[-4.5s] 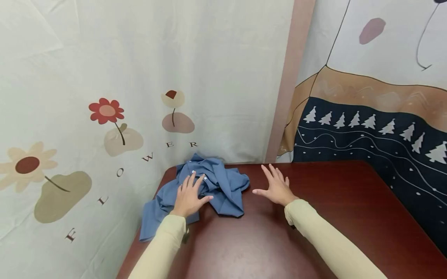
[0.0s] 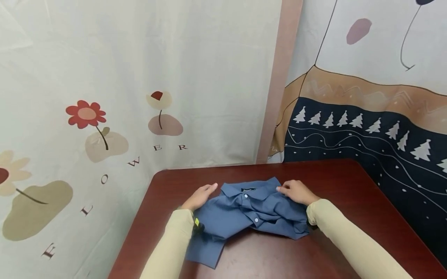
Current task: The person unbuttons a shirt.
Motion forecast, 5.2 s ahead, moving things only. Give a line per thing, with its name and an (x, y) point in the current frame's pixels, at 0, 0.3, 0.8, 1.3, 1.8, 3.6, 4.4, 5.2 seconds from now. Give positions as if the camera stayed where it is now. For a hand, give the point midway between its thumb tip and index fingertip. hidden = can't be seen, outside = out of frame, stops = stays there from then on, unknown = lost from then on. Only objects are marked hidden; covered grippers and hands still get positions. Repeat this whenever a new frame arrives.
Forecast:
blue button-up shirt: (248, 212) (248, 217) (246, 217) (244, 196) (242, 205) (242, 200) (240, 200) (245, 218)
left hand: (211, 190) (212, 206) (190, 201) (191, 159) (214, 200) (198, 212) (196, 198) (213, 212)
right hand: (274, 191) (278, 211) (293, 197) (289, 150) (281, 185) (313, 187) (284, 197) (271, 207)

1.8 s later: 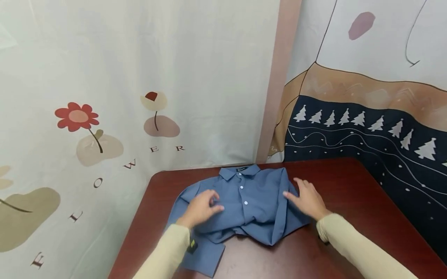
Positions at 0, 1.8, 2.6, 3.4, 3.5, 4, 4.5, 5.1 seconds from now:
blue button-up shirt: (243, 208) (243, 203) (241, 204) (246, 222) (246, 222) (247, 194) stops
left hand: (214, 204) (197, 217) (195, 202) (212, 216) (214, 225) (215, 207) (217, 213) (216, 215)
right hand: (283, 186) (315, 189) (286, 200) (273, 209) (270, 220) (273, 197) (268, 227) (282, 218)

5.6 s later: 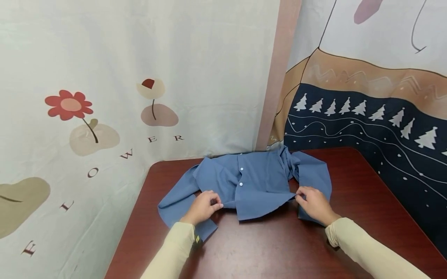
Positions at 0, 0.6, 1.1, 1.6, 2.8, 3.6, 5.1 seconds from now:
blue button-up shirt: (246, 184) (245, 187) (245, 189) (245, 192) (245, 193) (246, 195) (249, 209)
left hand: (215, 208) (223, 214) (222, 221) (224, 223) (187, 204) (185, 209) (199, 226)
right hand: (291, 199) (269, 212) (279, 200) (283, 217) (292, 209) (296, 209) (291, 217)

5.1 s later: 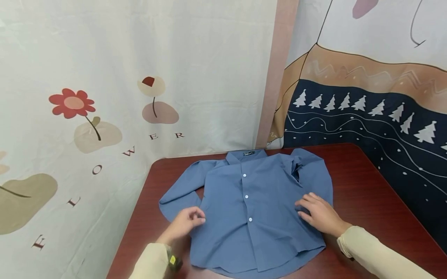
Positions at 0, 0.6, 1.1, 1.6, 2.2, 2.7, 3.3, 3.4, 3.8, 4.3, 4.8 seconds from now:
blue button-up shirt: (249, 205) (248, 205) (250, 210) (250, 212) (251, 212) (251, 212) (251, 214) (251, 214) (251, 214) (250, 213) (249, 207)
left hand: (199, 221) (219, 214) (217, 225) (220, 220) (225, 203) (225, 207) (225, 225) (224, 228) (225, 205) (221, 195) (219, 191)
right hand: (291, 212) (275, 210) (279, 221) (275, 214) (267, 199) (270, 204) (274, 223) (275, 226) (272, 200) (271, 190) (270, 179)

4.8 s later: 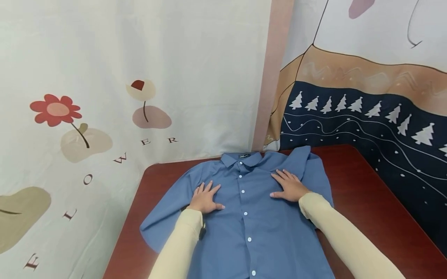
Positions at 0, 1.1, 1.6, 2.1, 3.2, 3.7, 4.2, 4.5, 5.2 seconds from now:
right hand: (268, 183) (327, 188) (360, 178) (347, 180) (337, 200) (358, 205) (338, 186) (323, 190) (320, 186)

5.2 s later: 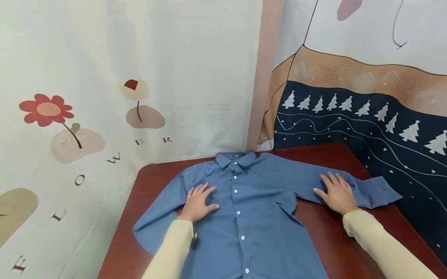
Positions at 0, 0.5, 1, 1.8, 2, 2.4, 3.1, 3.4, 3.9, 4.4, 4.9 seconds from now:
left hand: (210, 197) (168, 202) (140, 213) (122, 209) (117, 218) (113, 236) (101, 210) (90, 211) (107, 226) (142, 217) (132, 210)
right hand: (312, 183) (270, 192) (266, 200) unknown

